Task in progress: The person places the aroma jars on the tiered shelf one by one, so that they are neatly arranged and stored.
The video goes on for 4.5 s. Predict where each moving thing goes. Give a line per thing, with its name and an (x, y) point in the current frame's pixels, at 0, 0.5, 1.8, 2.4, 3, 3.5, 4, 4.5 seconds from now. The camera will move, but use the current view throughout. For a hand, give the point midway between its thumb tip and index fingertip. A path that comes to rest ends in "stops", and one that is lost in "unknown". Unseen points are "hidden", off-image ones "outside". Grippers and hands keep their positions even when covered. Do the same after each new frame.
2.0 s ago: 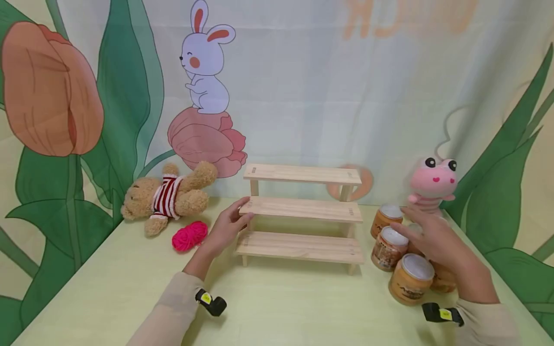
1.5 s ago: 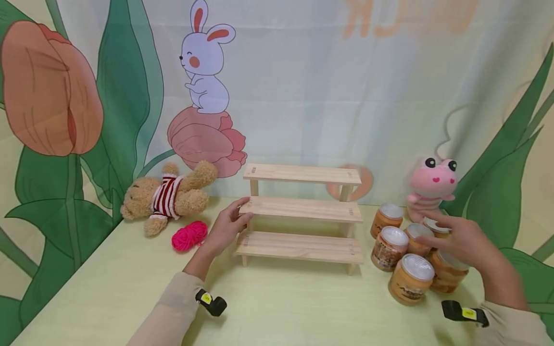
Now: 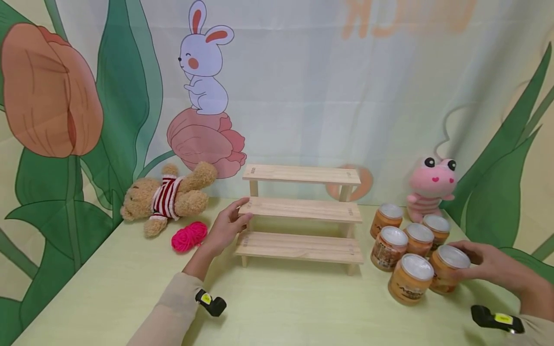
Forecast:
orange aroma jar with white lid: (448, 269) (464, 254) (326, 218) (283, 178) (282, 167) (277, 164) (276, 158) (276, 158)
right hand: (433, 251) (450, 236) (323, 205) (280, 168) (277, 159) (276, 156) (277, 150) (282, 148)

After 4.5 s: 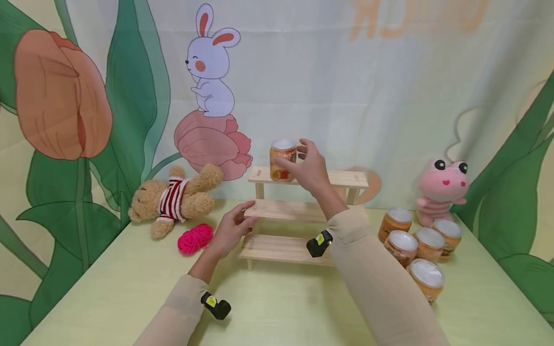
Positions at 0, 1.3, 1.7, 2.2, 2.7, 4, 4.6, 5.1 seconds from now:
orange aroma jar with white lid: (447, 237) (447, 237) (447, 237) (446, 237) (446, 236) (465, 226) (477, 205) (456, 206)
right hand: (288, 150) (422, 190) (441, 208) (435, 221) (430, 231) (450, 222) (460, 200) (440, 205)

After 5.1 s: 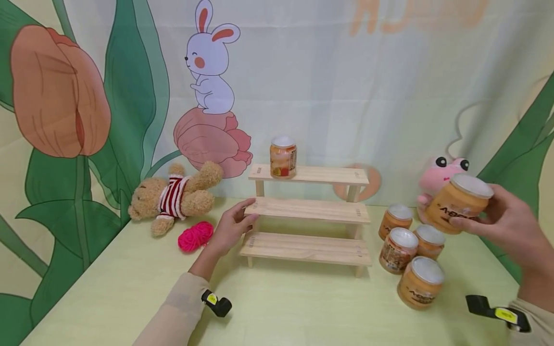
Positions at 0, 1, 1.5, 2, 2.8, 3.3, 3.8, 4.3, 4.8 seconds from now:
orange aroma jar with white lid: (458, 204) (374, 217) (353, 208) (342, 188) (339, 164) (337, 161) stops
right hand: (441, 203) (366, 213) (346, 203) (336, 184) (334, 163) (334, 160) (331, 157) (333, 156) (346, 161)

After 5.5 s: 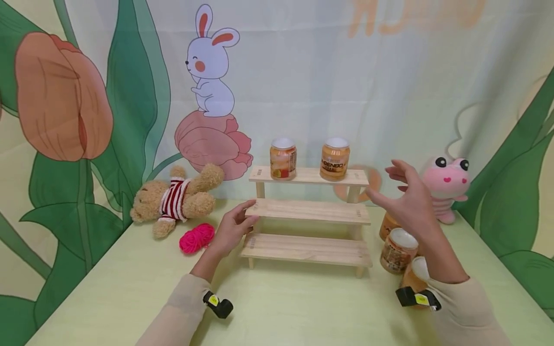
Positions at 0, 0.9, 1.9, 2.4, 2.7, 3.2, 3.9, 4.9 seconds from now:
orange aroma jar with white lid: (431, 240) (431, 240) (431, 240) (429, 242) (429, 242) (428, 240) (438, 231) (419, 215)
right hand: (373, 175) (424, 198) (415, 223) (413, 229) (414, 229) (413, 229) (427, 217) (410, 202)

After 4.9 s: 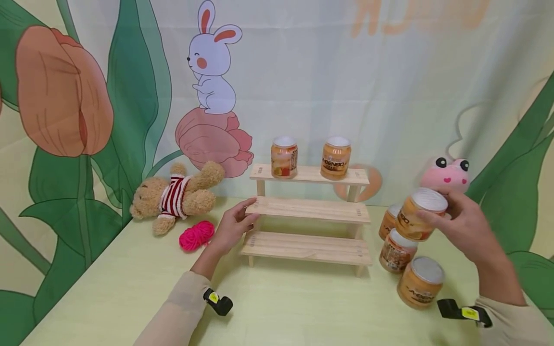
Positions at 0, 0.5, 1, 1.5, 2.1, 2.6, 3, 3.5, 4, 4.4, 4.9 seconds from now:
orange aroma jar with white lid: (421, 214) (387, 224) (350, 236) (321, 237) (303, 213) (296, 201) (291, 195) stops
right hand: (410, 202) (377, 209) (342, 219) (317, 223) (301, 199) (292, 188) (290, 184) (290, 188) (290, 188) (296, 193) (317, 201)

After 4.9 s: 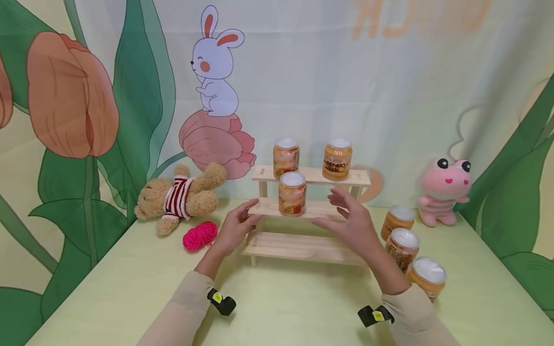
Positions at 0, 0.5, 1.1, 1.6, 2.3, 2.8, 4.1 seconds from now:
orange aroma jar with white lid: (427, 278) (427, 278) (427, 278) (427, 278) (422, 283) (422, 283) (404, 268)
right hand: (319, 202) (366, 193) (400, 210) (417, 241) (413, 267) (412, 262) (396, 250)

